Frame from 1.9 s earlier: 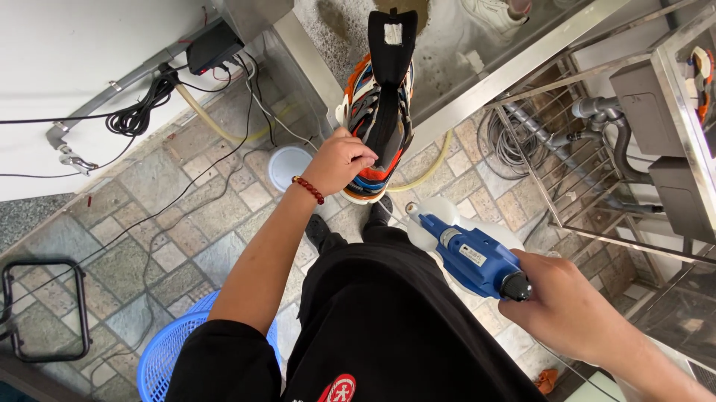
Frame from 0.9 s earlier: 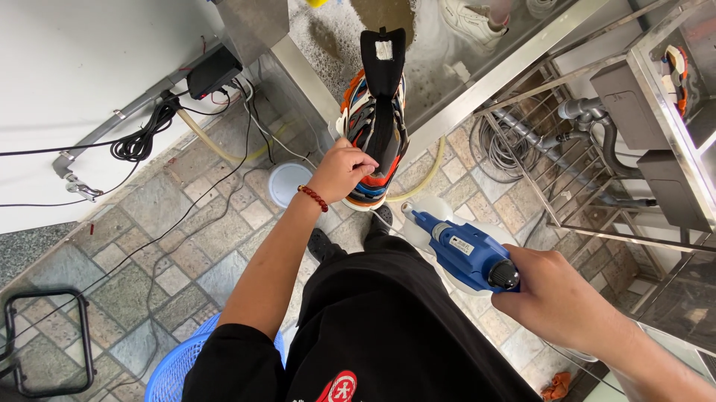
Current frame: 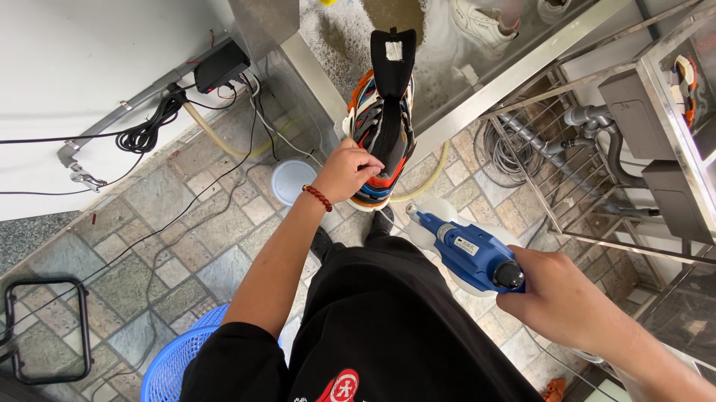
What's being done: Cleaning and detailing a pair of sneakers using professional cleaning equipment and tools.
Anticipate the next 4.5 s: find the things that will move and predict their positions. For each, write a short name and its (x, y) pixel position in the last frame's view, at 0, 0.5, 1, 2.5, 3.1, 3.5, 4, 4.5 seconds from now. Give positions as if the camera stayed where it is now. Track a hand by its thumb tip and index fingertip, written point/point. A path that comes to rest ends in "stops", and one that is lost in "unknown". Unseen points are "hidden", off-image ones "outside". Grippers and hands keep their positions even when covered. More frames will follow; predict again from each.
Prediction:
orange, blue and white sneaker: (380, 134) (380, 134) (380, 134) (381, 133) (397, 129) (463, 128) (401, 131) (425, 124)
blue spray gun with white bottle: (467, 252) (473, 244) (469, 243) (476, 236) (501, 264) (547, 229) (569, 188) (565, 186)
left hand: (379, 171)/(381, 168) (378, 171)/(381, 168) (377, 170)/(380, 167) (378, 170)/(380, 166) (382, 190)/(405, 167) (470, 130)/(468, 95) (448, 145)/(449, 132) (460, 163)/(460, 143)
right hand: (505, 297)/(512, 284) (506, 290)/(517, 279) (509, 289)/(520, 280) (508, 282)/(518, 268) (512, 307)/(512, 296) (563, 262)/(557, 244) (586, 221)/(579, 213) (586, 218)/(576, 208)

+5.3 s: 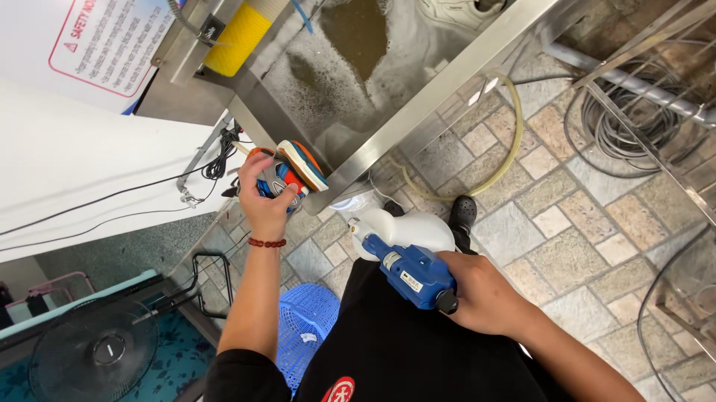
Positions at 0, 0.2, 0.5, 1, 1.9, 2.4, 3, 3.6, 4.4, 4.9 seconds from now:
orange, blue and white sneaker: (286, 176) (274, 180) (267, 186) (269, 183) (263, 178) (261, 176) (260, 183) (263, 182) (274, 180) (279, 180)
blue spray gun with white bottle: (408, 266) (398, 267) (393, 274) (397, 271) (527, 230) (569, 209) (506, 232) (489, 247) (412, 273) (413, 272)
left hand: (295, 187)/(272, 162) (284, 191)/(267, 186) (274, 197)/(260, 198) (279, 193)/(265, 193) (274, 174)/(257, 174) (282, 164)/(265, 165) (285, 166)/(270, 167) (287, 167)/(273, 168) (289, 183)/(277, 184) (294, 183)/(282, 184)
right hand: (429, 298)/(429, 271) (418, 299)/(417, 273) (415, 302)/(411, 275) (418, 303)/(414, 271) (482, 273)/(485, 247) (522, 254)/(538, 229) (486, 259)/(503, 243) (475, 271)/(488, 254) (439, 305)/(431, 270) (440, 305)/(433, 272)

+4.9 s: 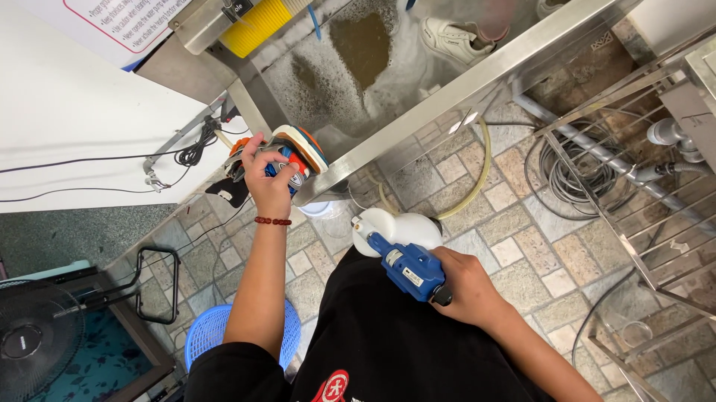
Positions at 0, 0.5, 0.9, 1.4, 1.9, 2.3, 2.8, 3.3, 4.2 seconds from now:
right hand: (427, 292)/(423, 260) (422, 288)/(419, 256) (421, 286)/(418, 252) (420, 286)/(415, 247) (422, 287)/(417, 247) (419, 282)/(418, 251) (418, 285)/(417, 253) (417, 286)/(418, 253) (412, 288)/(414, 255)

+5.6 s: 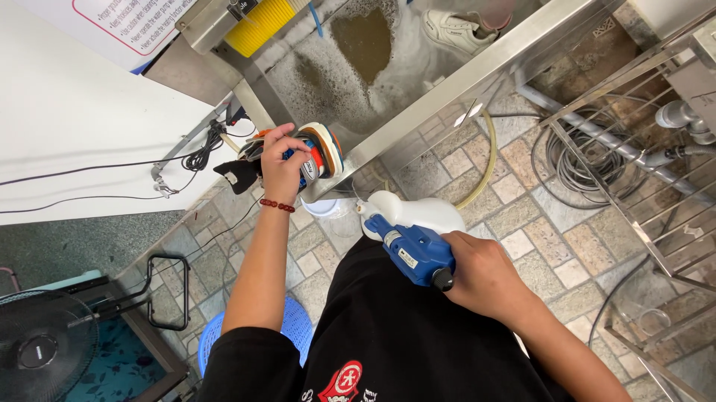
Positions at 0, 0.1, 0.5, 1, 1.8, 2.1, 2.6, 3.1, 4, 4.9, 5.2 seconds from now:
orange, blue and white sneaker: (296, 154) (297, 154) (293, 154) (292, 155) (288, 164) (287, 167) (284, 170) (285, 170) (284, 158) (270, 145) (292, 134)
blue spray gun with white bottle: (414, 246) (416, 247) (416, 247) (420, 239) (435, 241) (429, 246) (428, 242) (428, 244) (398, 240) (401, 242) (409, 246)
left hand: (306, 156)/(305, 151) (309, 154)/(308, 150) (313, 153)/(313, 150) (311, 157)/(310, 151) (326, 170)/(323, 166) (326, 180)/(306, 177) (323, 182)/(298, 178) (323, 182)/(300, 176) (283, 159)/(263, 142) (260, 122)/(249, 108) (287, 121)/(286, 109)
right hand: (442, 273)/(440, 249) (446, 275)/(443, 247) (446, 276)/(442, 245) (445, 276)/(444, 245) (457, 278)/(456, 247) (452, 281)/(450, 250) (452, 276)/(448, 244) (453, 280)/(450, 249) (429, 270)/(423, 241) (430, 284)/(422, 246) (442, 288)/(432, 245)

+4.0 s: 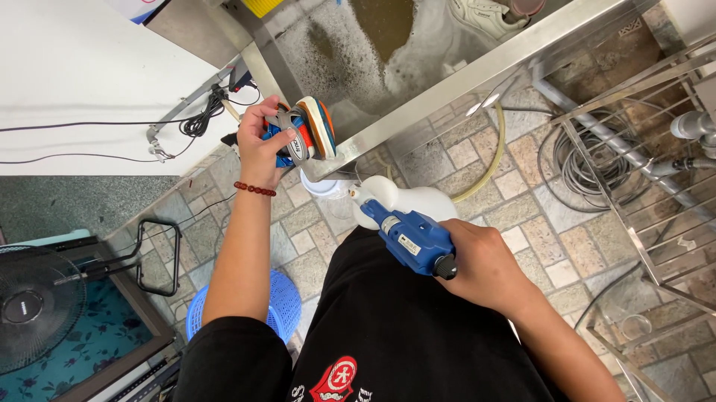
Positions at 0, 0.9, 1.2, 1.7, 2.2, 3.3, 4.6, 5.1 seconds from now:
orange, blue and white sneaker: (293, 133) (280, 117) (305, 108) (314, 109) (319, 123) (329, 124) (62, 117) outside
blue spray gun with white bottle: (409, 231) (414, 234) (423, 240) (433, 244) (427, 241) (430, 245) outside outside
left hand: (293, 134)/(272, 114) (272, 91)/(261, 74) (302, 93)/(301, 79) (312, 110)/(300, 103) (311, 123)/(301, 115) (321, 124)/(312, 119) (48, 112)/(33, 119) outside
right hand: (439, 265)/(436, 234) (440, 279)/(436, 240) (453, 285)/(448, 240) (454, 290)/(453, 246) (445, 283)/(447, 245) (446, 286)/(451, 247) (128, 60)/(125, 7) unknown

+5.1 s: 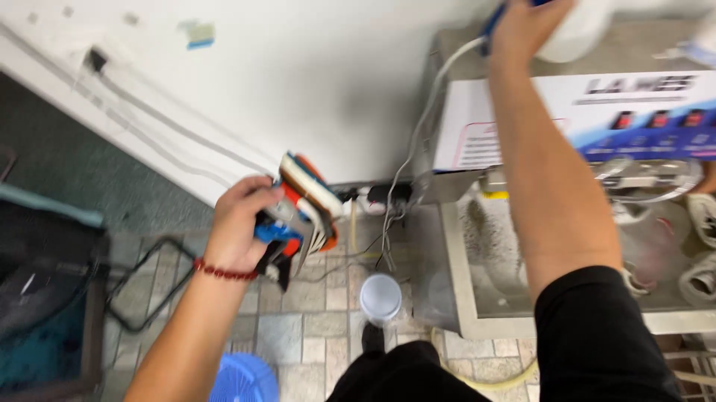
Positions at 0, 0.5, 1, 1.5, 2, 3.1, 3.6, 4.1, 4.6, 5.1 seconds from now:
orange, blue and white sneaker: (298, 214) (339, 180) (464, 211) (530, 259) (543, 270) (573, 271) (636, 311) outside outside outside
blue spray gun with white bottle: (618, 152) (536, 87) (485, 46) (485, 46) (485, 46) (485, 46) (485, 46) hidden hidden hidden
left hand: (276, 189)/(270, 182) (287, 149)/(293, 147) (409, 159)/(420, 160) (462, 209)/(482, 219) (505, 259)/(492, 243) (529, 279)/(519, 233) (602, 336)/(565, 261) outside/(679, 364) outside outside

